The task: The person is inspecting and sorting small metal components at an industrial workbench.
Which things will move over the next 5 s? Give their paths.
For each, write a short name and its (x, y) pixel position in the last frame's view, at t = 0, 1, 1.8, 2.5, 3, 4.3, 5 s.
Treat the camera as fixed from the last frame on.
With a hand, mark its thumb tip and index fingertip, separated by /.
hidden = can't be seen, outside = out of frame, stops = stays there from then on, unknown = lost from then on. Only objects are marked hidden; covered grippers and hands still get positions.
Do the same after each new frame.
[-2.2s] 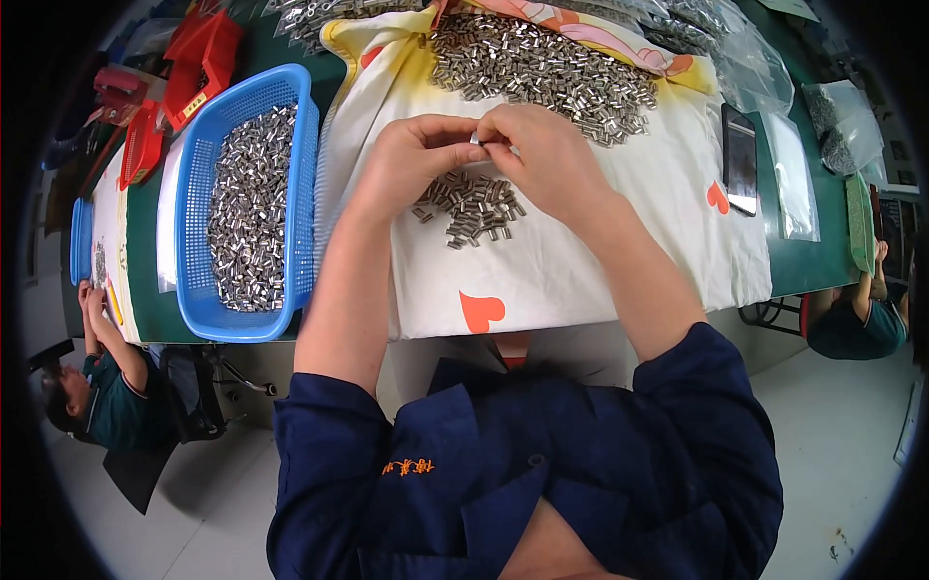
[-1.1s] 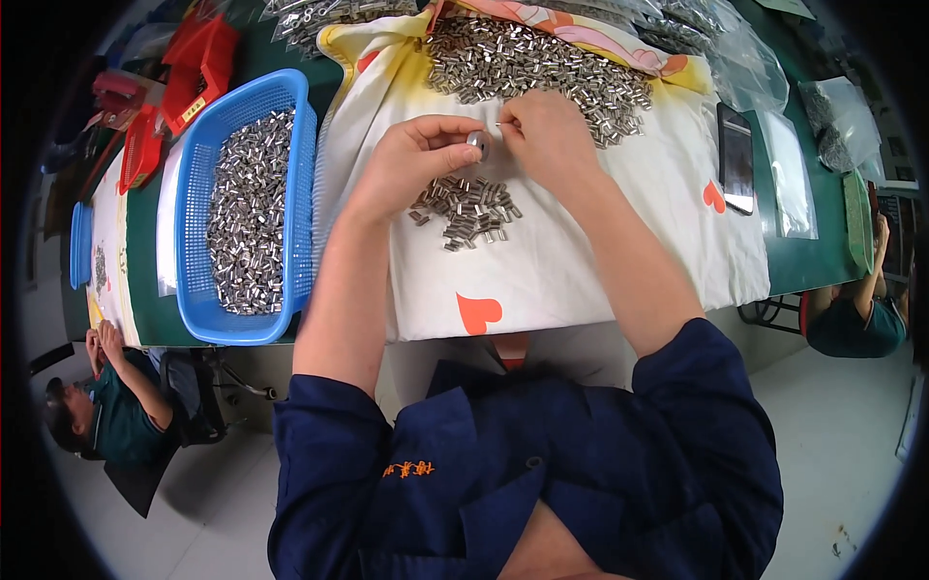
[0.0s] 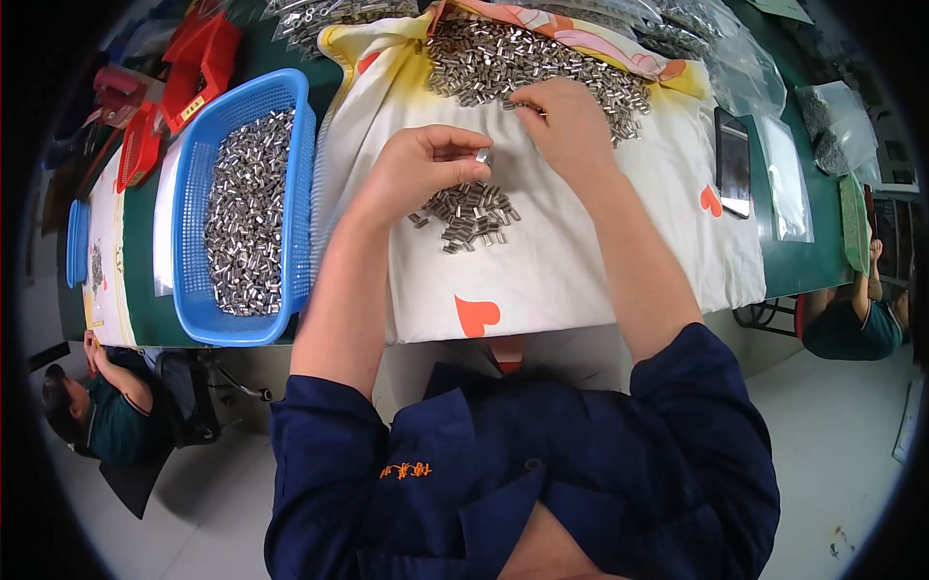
round metal ring gauge: (482, 155) (465, 135) (474, 143) (463, 133) (460, 153) (422, 145) (419, 146)
bunch of small metal tubes: (469, 215) (469, 215) (469, 215) (469, 215) (469, 215) (420, 227) (460, 240)
small metal tube: (511, 104) (472, 137) hidden hidden hidden hidden hidden
left hand: (481, 167)/(484, 145) (464, 146)/(467, 124) (472, 153)/(477, 129) (462, 147)/(466, 123) (441, 159)/(454, 131) (418, 169)/(404, 147) (388, 287)/(383, 265)
right hand: (518, 111)/(518, 102) (489, 143)/(485, 134) (524, 136)/(526, 130) (484, 144)/(486, 136) (485, 136)/(481, 124) (429, 240)/(419, 220) (471, 233)/(470, 187)

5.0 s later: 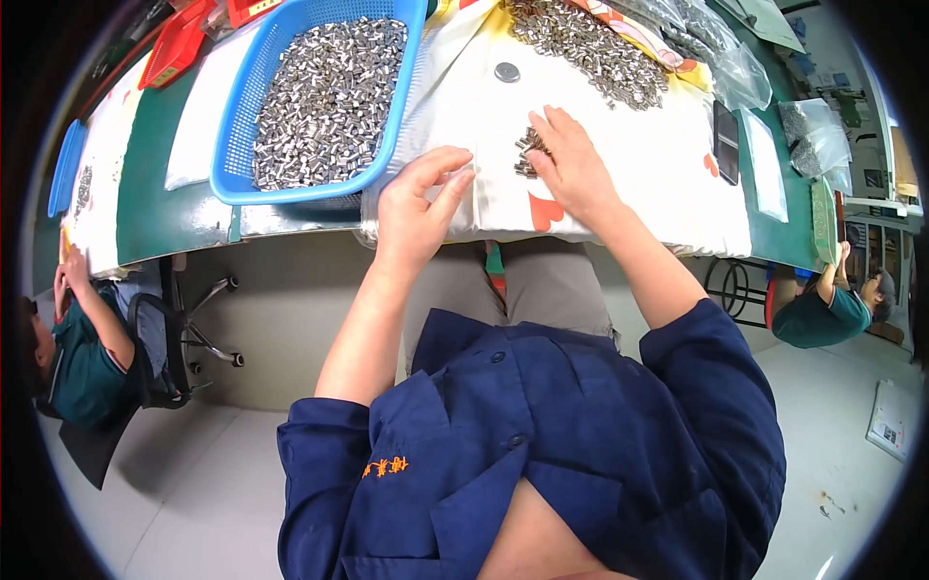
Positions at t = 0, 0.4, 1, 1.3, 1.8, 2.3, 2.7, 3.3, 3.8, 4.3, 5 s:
bunch of small metal tubes: (531, 151) (530, 150) (531, 142) (569, 136) (572, 131) (563, 149) (555, 163) (555, 163) (547, 161) (567, 171) (586, 218)
handful of small metal tubes: hidden hidden hidden hidden (542, 145) (511, 130) (519, 84) (338, 52) hidden hidden hidden
left hand: (467, 175)/(466, 155) (474, 166)/(469, 150) (421, 168)/(420, 161) (432, 164)/(430, 157) (471, 162)/(467, 154) (474, 163)/(471, 154) (478, 165)/(474, 155) (483, 167)/(480, 157) (546, 255)/(552, 252) (541, 231)/(553, 230) (554, 215)/(585, 216)
right hand: (531, 154)/(535, 117) (510, 167)/(503, 140) (493, 178)/(495, 158) (497, 166)/(500, 152) (515, 157)/(521, 147) (510, 137)/(524, 132) (491, 87)/(510, 91) (338, 30)/(330, 39) (553, 146)/(549, 125) (553, 177)/(555, 156) (567, 218)/(568, 203)

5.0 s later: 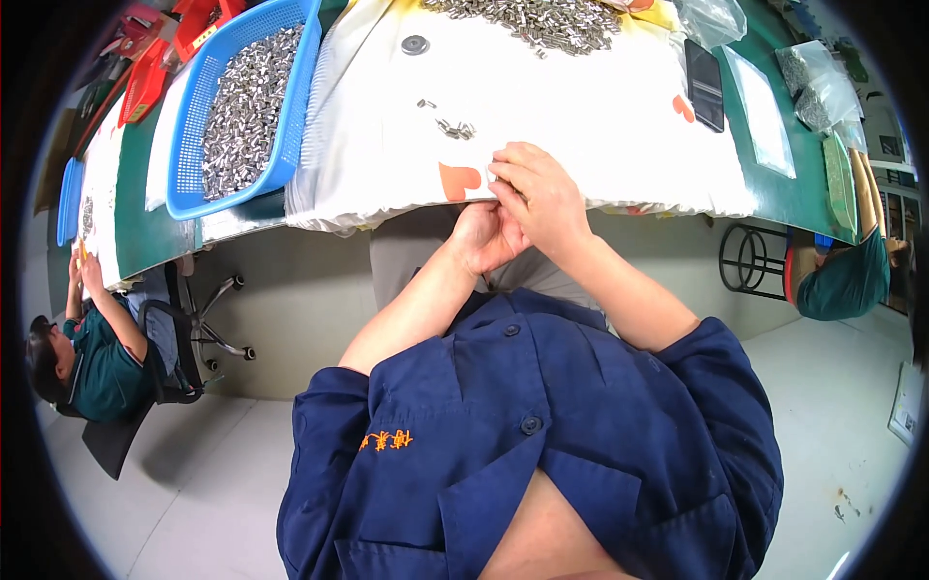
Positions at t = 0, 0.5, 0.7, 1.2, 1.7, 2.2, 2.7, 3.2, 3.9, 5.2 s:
round metal ring gauge: (415, 45) (415, 45) (415, 45) (415, 45) (415, 45) (415, 45) (415, 45) (415, 45) (414, 57) (460, 52)
bunch of small metal tubes: (501, 181) (494, 223) (497, 227) (485, 226) (484, 223) (468, 230) (226, 97) hidden hidden hidden
left hand: (500, 185)/(533, 181) (500, 189)/(533, 197) (493, 200)/(522, 205) (480, 188)/(510, 190) (484, 186)/(517, 194) (459, 178)/(477, 198) (211, 63)/(237, 66) (350, 41)/(352, 25) (420, 60)/(424, 45) (453, 57)/(467, 34)
right hand: (498, 185)/(497, 169) (510, 232)/(501, 215) (446, 134)/(436, 115) (465, 176)/(453, 159) (508, 247)/(494, 231) (564, 219)/(552, 205) (563, 205)/(548, 192) (549, 92)/(541, 71) (461, 23)/outside (518, 60)/(515, 59)

